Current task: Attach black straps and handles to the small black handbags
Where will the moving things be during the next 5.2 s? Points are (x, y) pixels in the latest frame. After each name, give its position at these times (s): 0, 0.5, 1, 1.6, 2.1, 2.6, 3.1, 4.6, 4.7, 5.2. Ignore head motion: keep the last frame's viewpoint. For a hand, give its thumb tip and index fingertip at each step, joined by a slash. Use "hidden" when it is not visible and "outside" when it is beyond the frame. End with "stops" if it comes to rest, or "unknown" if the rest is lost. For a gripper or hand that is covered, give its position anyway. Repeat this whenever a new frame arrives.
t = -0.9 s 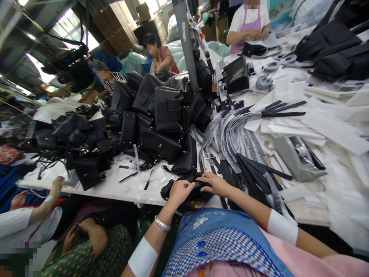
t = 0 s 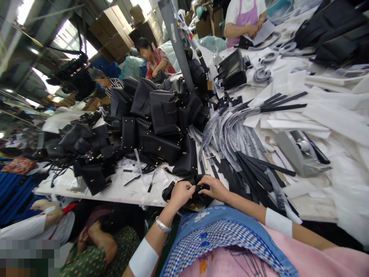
small white hand tool: hidden hidden hidden hidden hidden hidden hidden (216, 173) (214, 178) (210, 183)
left hand: (195, 186)/(194, 193) (198, 189)/(198, 197) (202, 196)/(198, 183) (205, 196)/(204, 189) (201, 198)/(199, 192) (201, 197)/(200, 192) (200, 193)/(198, 198) (200, 191)/(199, 194) stops
right hand: (200, 192)/(199, 187) (200, 194)/(198, 189) (206, 195)/(202, 191) (207, 191)/(205, 191) (223, 186)/(221, 188) (214, 185)/(211, 182) (205, 193)/(205, 191) (212, 179)/(215, 182) (209, 184)/(212, 187) (207, 188)/(209, 192)

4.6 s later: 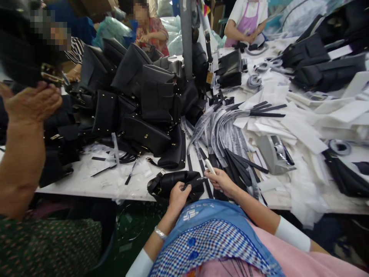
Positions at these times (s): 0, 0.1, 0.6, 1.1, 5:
small black handbag: (175, 185) (175, 186) (175, 187) (174, 186) (144, 208)
small white hand tool: (210, 167) (207, 173) (202, 177) (200, 180) hidden
left hand: (190, 185)/(188, 187) (191, 185)/(189, 187) (192, 187)/(189, 187) (190, 188)/(188, 187) (149, 209)/(158, 203)
right hand: (206, 173)/(207, 176) (202, 178)/(203, 181) (199, 182)/(199, 186) (196, 185)/(196, 189) unknown

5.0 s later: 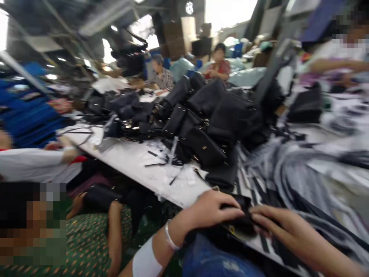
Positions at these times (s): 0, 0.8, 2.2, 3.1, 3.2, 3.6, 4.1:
left hand: (244, 219)/(244, 218) (218, 200)/(218, 188) (219, 197)/(220, 186) (219, 199)/(219, 191) (219, 197)/(220, 190) (221, 196)/(218, 177) (204, 189)/(206, 192)

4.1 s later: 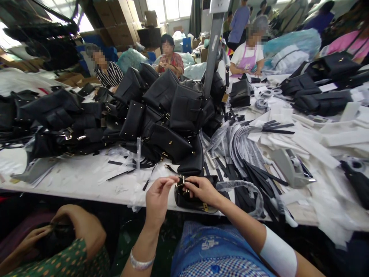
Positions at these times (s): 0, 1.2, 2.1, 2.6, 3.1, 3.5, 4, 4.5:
small black handbag: (197, 195) (189, 199) (193, 195) (196, 193) (203, 197) (204, 199) stops
black strap in clear plastic sleeve: (246, 185) (226, 192) (180, 175) (198, 161) (211, 165) (213, 165) (211, 172) (215, 168)
left hand: (171, 183)/(174, 185) (173, 180)/(178, 177) (185, 177)/(188, 175) (194, 178)/(192, 171) (199, 180)/(198, 179) (200, 183)/(200, 179) (204, 182)/(203, 179) (200, 184)/(201, 179)
right hand: (185, 184)/(183, 188) (192, 193)/(195, 200) (180, 184)/(177, 171) (200, 154)/(198, 156) (221, 153)/(217, 156) (202, 174)/(198, 173) (215, 166)/(215, 168) (205, 176)/(203, 171)

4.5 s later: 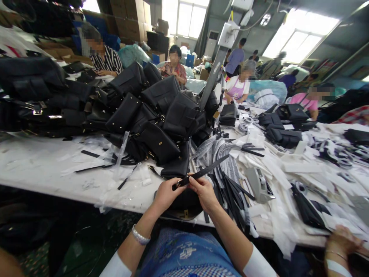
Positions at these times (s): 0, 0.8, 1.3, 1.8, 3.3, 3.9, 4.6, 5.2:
small black handbag: (184, 203) (183, 203) (176, 208) (178, 208) (177, 204) (180, 202) (178, 201) (177, 203)
black strap in clear plastic sleeve: (201, 173) (202, 175) (190, 182) (192, 175) (167, 187) (176, 186) (182, 188) (175, 198)
left hand: (185, 187)/(185, 182) (179, 183)/(178, 184) (181, 188)/(180, 184) (174, 195)/(172, 182) (125, 189)/(128, 186) (173, 189)/(174, 180) (164, 191)/(164, 183) (172, 195)/(171, 187)

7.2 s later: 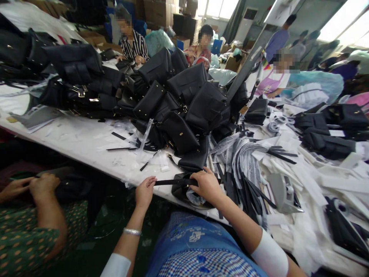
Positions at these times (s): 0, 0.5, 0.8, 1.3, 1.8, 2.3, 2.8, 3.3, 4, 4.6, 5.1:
small black handbag: (192, 192) (200, 195) (207, 192) (207, 195) (210, 195) (220, 198) (222, 198) (227, 196) (228, 194) (229, 190) (226, 188)
black strap in clear plastic sleeve: (193, 195) (198, 194) (215, 192) (213, 185) (214, 171) (228, 172) (237, 173) (239, 173) (234, 172) (229, 167) (227, 166)
left hand: (156, 180)/(156, 177) (191, 179)/(192, 179) (191, 177)/(193, 176) (185, 182)/(186, 181) (190, 187)/(191, 185) (214, 193)/(215, 193) (218, 197)/(217, 197) (220, 196)/(218, 194) (214, 192)/(215, 184) (214, 193)/(214, 188) (213, 197)/(213, 195)
right hand: (193, 185)/(192, 181) (207, 187)/(205, 184) (198, 188)/(189, 194) (199, 180)/(189, 185) (227, 159)/(220, 159) (228, 168)/(221, 167) (235, 173)/(227, 173) (234, 184)/(225, 191) (207, 206)/(205, 190) (212, 198)/(217, 183) (208, 201)/(211, 185)

